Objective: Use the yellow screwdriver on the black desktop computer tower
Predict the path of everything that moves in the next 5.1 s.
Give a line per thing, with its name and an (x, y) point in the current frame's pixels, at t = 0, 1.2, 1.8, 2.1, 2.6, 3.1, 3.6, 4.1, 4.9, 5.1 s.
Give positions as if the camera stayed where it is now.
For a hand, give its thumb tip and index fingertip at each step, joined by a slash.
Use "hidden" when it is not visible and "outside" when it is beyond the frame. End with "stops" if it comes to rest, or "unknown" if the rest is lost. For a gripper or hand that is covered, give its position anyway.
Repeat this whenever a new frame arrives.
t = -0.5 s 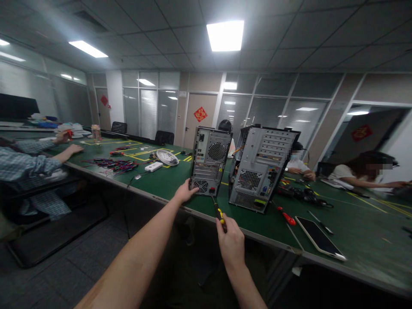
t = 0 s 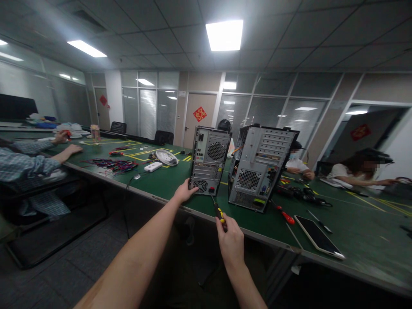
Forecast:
right hand: (218, 219)/(220, 214) (222, 218)/(219, 211) (218, 218)/(218, 214) (221, 219)/(217, 213) (222, 218)/(220, 213) (220, 223)/(218, 221) (217, 224)/(218, 225) stops

